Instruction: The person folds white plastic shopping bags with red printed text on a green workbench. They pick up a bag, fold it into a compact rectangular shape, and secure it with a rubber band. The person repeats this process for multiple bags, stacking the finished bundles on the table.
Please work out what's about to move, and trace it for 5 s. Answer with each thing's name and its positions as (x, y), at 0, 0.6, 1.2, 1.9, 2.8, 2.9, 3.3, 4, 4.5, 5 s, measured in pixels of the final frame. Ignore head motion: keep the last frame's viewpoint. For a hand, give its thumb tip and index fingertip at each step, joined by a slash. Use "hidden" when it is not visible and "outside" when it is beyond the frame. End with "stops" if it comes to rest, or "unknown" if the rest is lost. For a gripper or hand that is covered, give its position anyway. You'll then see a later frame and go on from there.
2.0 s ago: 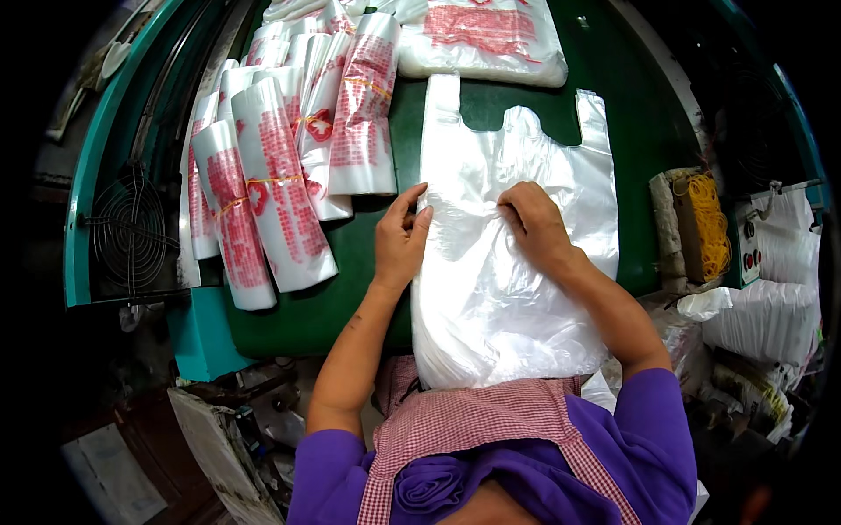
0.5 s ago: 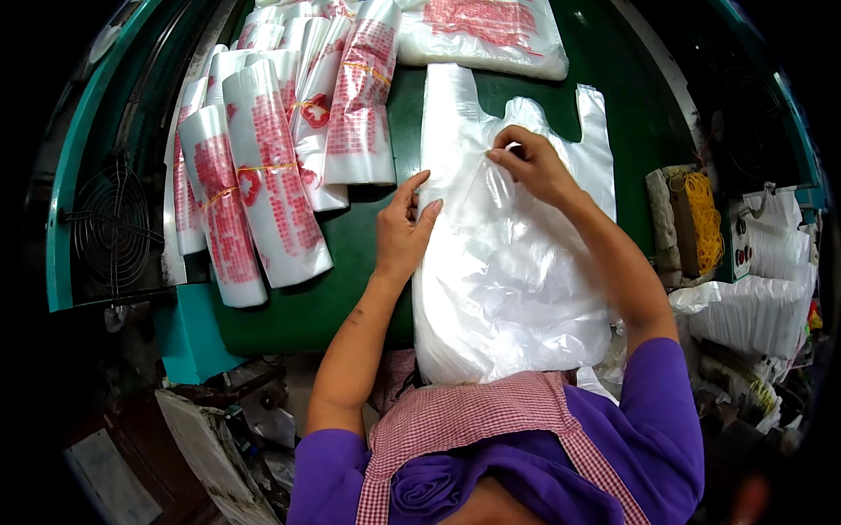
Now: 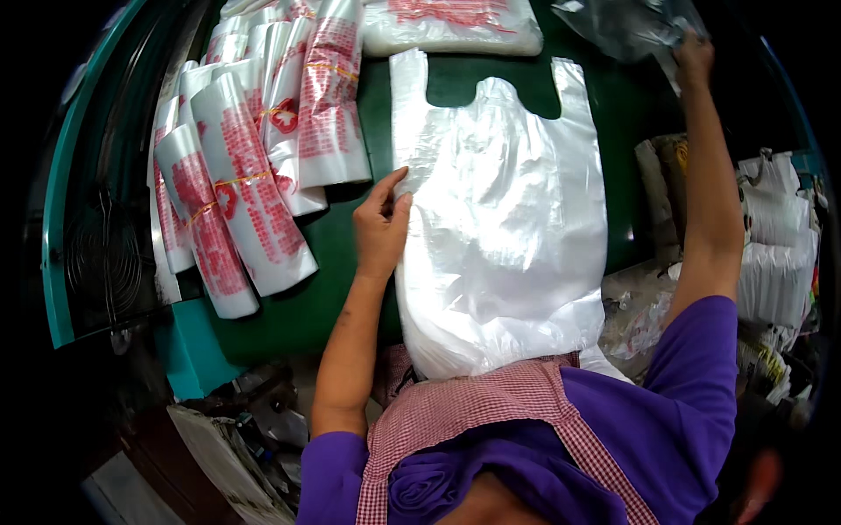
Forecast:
white bag stack with red print, folded into a bundle: (499, 223) (497, 190) (633, 263) (473, 174) (472, 161) (475, 159) (470, 169) (495, 221) (455, 224) (479, 257)
single clear plastic bag: (624, 24) (592, 19) stops
left hand: (409, 199)/(404, 173) (397, 179)/(376, 153) (481, 251)/(460, 204) (388, 301)/(417, 278) (454, 310)/(492, 278) (470, 295)/(503, 261) (454, 197)/(460, 177) (429, 269)/(454, 258) (410, 219)/(436, 202) (424, 317)/(460, 259)
right hand: (685, 31)/(685, 32) (506, 299)/(477, 274) (777, 251)/(743, 169) (579, 306)/(571, 263) (493, 247)/(495, 226) (497, 234)/(494, 202) (500, 249)/(499, 193) (556, 201)/(535, 182) (503, 236)/(474, 232) (515, 324)/(511, 279)

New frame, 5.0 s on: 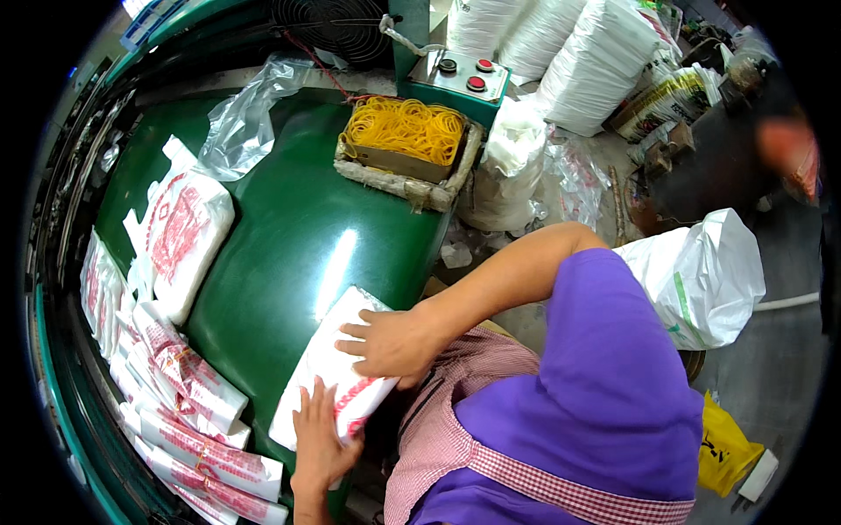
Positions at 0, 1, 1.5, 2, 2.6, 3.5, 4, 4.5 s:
white bag stack with red print, folded into a bundle: (335, 374) (364, 395) (307, 380) (260, 357) (269, 362) (171, 384) (179, 365) (174, 364)
white bag stack with red print, folded into a bundle: (184, 236) (184, 236) (184, 236) (184, 236) (184, 236) (184, 236) (181, 224) (262, 320)
yellow rubber band: hidden hidden hidden hidden (275, 361) (163, 376) (167, 369) (159, 363)
left hand: (354, 436)/(328, 387) (361, 411)/(346, 397) (302, 409)/(285, 379) (238, 388)/(238, 349) (238, 380)/(221, 361) (258, 439)/(235, 432) (244, 387)/(233, 381) (249, 382)/(230, 371)
right hand: (401, 386)/(367, 364) (395, 111)/(402, 102) (374, 93)/(376, 86) (251, 329)/(231, 325) (320, 351)/(277, 318) outside (201, 255)/(194, 246) (337, 317)/(324, 320)

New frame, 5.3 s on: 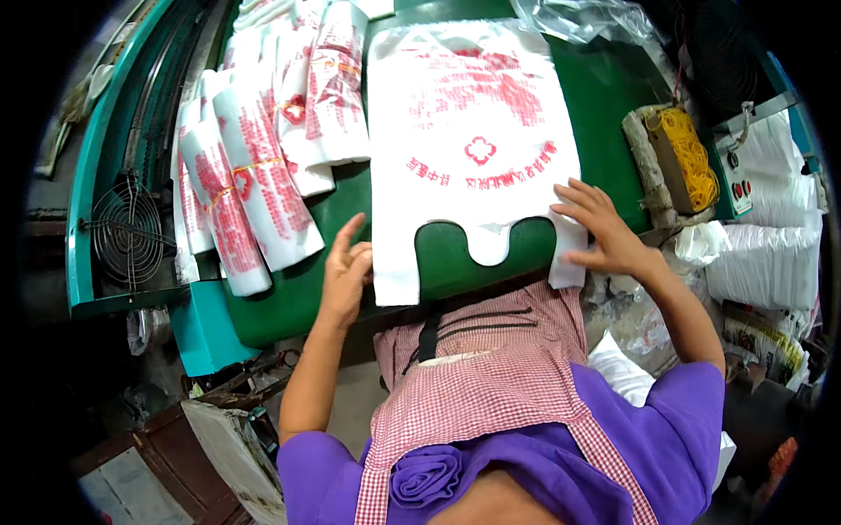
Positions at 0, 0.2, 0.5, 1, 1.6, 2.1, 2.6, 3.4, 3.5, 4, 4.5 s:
single clear plastic bag: (578, 17) (578, 17) (578, 17) (578, 17) (578, 17) (578, 17) (578, 17) (578, 17) (578, 17) (552, 9) outside
white bag stack with red print, folded into a bundle: (470, 131) (473, 135) (476, 145) (467, 145) (459, 129) (457, 128) (456, 200) (464, 219) (471, 211) (490, 219) (504, 203)
left hand: (372, 254)/(360, 217) (372, 258)/(382, 220) (393, 253)/(402, 235) (439, 272)/(478, 248) (456, 157)/(448, 126) (428, 189)/(446, 169) (424, 231)/(442, 215) (414, 203)/(396, 196) (430, 192)/(415, 175) (502, 237)/(497, 200) (506, 241)/(504, 210)
right hand: (566, 258)/(556, 208) (586, 254)/(565, 218) (583, 259)/(568, 243) (482, 222)/(484, 206) (483, 223)/(485, 159) (565, 183)/(535, 175) (541, 213)/(512, 206) (517, 189)/(528, 183) (514, 185)/(518, 170) (576, 30)/(582, 25) (357, 15)/(363, 4)

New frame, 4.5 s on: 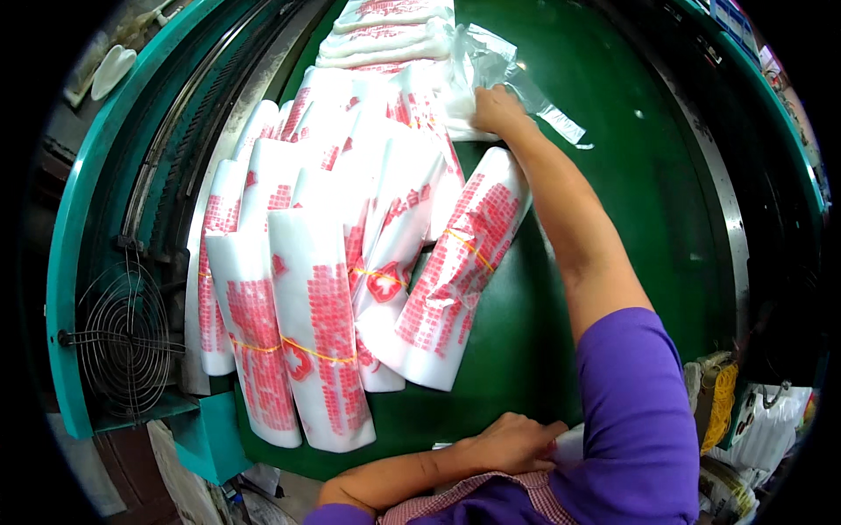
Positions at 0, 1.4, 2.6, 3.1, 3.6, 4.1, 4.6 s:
white bag stack with red print, folded into a bundle: (568, 446) (545, 434) (497, 476) (579, 486) (533, 470) (516, 477) (556, 400)
yellow rubber band: hidden hidden (739, 370) (710, 399) (659, 437) (570, 481) (565, 369)
left hand: (553, 468)/(558, 433) (512, 427)/(498, 392) (470, 452)/(503, 422) (549, 475)/(568, 434) (503, 472)/(530, 423) (513, 461)/(510, 434) (506, 399)/(513, 373)
right hand: (475, 113)/(484, 98) (651, 415)/(653, 413) (741, 373)/(743, 376) (607, 443)/(605, 429) (661, 424)/(647, 426) (599, 524)/(587, 511) (561, 402)/(570, 361)

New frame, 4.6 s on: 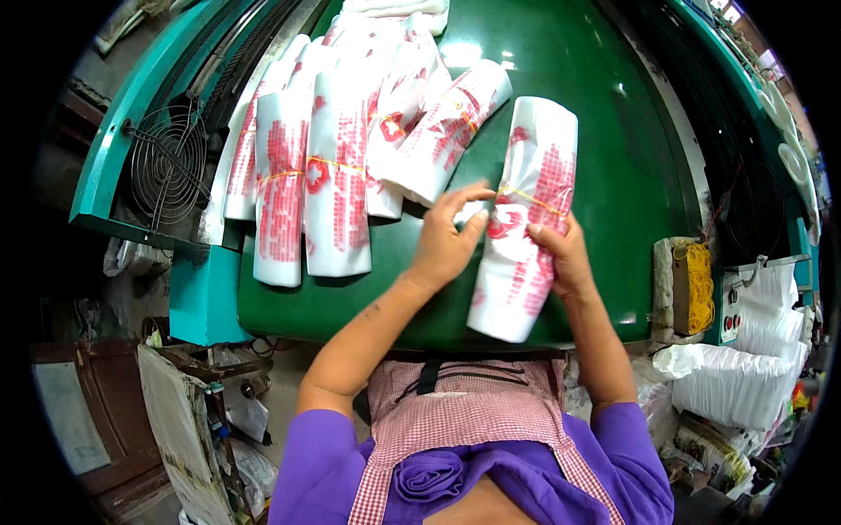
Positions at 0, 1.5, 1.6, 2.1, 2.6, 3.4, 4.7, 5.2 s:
white bag stack with red print, folded into a bundle: (449, 129) (399, 94) (396, 101) (442, 127) (407, 118) (446, 201) (635, 208) (635, 208)
white bag stack with red print, folded into a bundle: (526, 217) (647, 159) (664, 151) stops
banded roll of printed bags: (280, 184) (280, 184) (280, 184) (280, 184) (287, 187) (380, 216) (568, 158) (568, 158)
banded roll of printed bags: (336, 171) (336, 171) (336, 171) (336, 171) (340, 183) (419, 219) (607, 221) (607, 221)
banded roll of printed bags: hidden (431, 69) (431, 69) (414, 52) (420, 45) stops
banded roll of printed bags: (244, 155) (244, 155) (244, 155) (244, 155) (244, 155) (244, 155) (273, 147) (319, 223)
banded roll of printed bags: hidden hidden hidden hidden hidden (304, 135) (309, 141) (420, 207)
banded roll of printed bags: hidden hidden hidden hidden hidden hidden (360, 164) (498, 214)
yellow rubber band: (532, 201) (642, 160) hidden hidden hidden hidden hidden hidden
left hand: (483, 212)/(487, 190) (427, 161)/(429, 140) (421, 162)/(423, 143) (445, 179)/(449, 158) (286, 215)/(240, 184) (392, 236)/(343, 222) (301, 170)/(278, 161) (334, 245)/(327, 240)
right hand: (532, 225)/(538, 201) (643, 156)/(655, 113) (612, 132)/(615, 85) (423, 71)/(445, 63) (360, 198)/(409, 164) (435, 192)/(437, 181) (355, 143)/(392, 129) (486, 204)/(517, 163)

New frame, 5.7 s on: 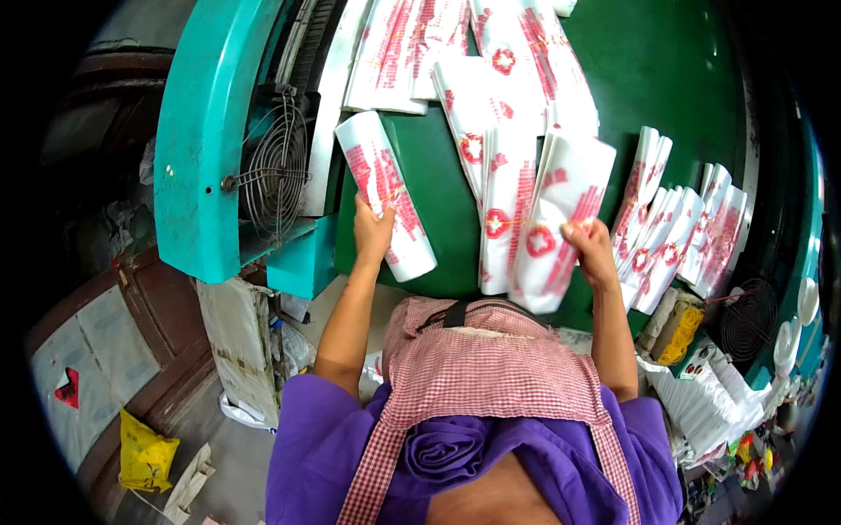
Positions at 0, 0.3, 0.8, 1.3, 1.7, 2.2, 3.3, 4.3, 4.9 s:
banded roll of printed bags: (557, 68) (557, 68) (557, 68) (557, 68) (557, 68) (557, 68) (551, 56) (498, 49) (543, 46)
banded roll of printed bags: (386, 197) (381, 205) (359, 223) (346, 186) (334, 187) (339, 178) stops
banded roll of printed bags: (506, 213) (482, 204) (413, 219) (388, 197) (386, 197) (393, 181) stops
banded roll of printed bags: (560, 226) (571, 185) (571, 185) (571, 185) (571, 185) (571, 185) hidden hidden hidden
banded roll of printed bags: (468, 129) (468, 129) (468, 129) (468, 129) (473, 148) (654, 200) (637, 78) stops
banded roll of printed bags: (509, 59) (509, 59) (509, 59) (509, 59) (509, 59) (509, 59) (497, 60) (465, 45) (519, 47)
banded roll of printed bags: (442, 39) (442, 39) (442, 39) (442, 39) (442, 39) (442, 39) (442, 39) (432, 40) (490, 49)
left hand: (390, 206)/(371, 190) (385, 215)/(356, 192) (381, 237)/(341, 216) (382, 199)/(362, 165) (390, 218)/(393, 185) (471, 206)/(473, 175) (487, 90)/(486, 83) (433, 58)/(398, 30) (489, 52)/(476, 27)
right hand: (565, 231)/(565, 228) (480, 209)/(503, 195) (398, 258)/(401, 209) (392, 223)/(403, 184) (468, 165)/(494, 145) (656, 236)/(663, 232) (550, 76)/(573, 67) (469, 47)/(512, 32) (499, 62)/(553, 28)

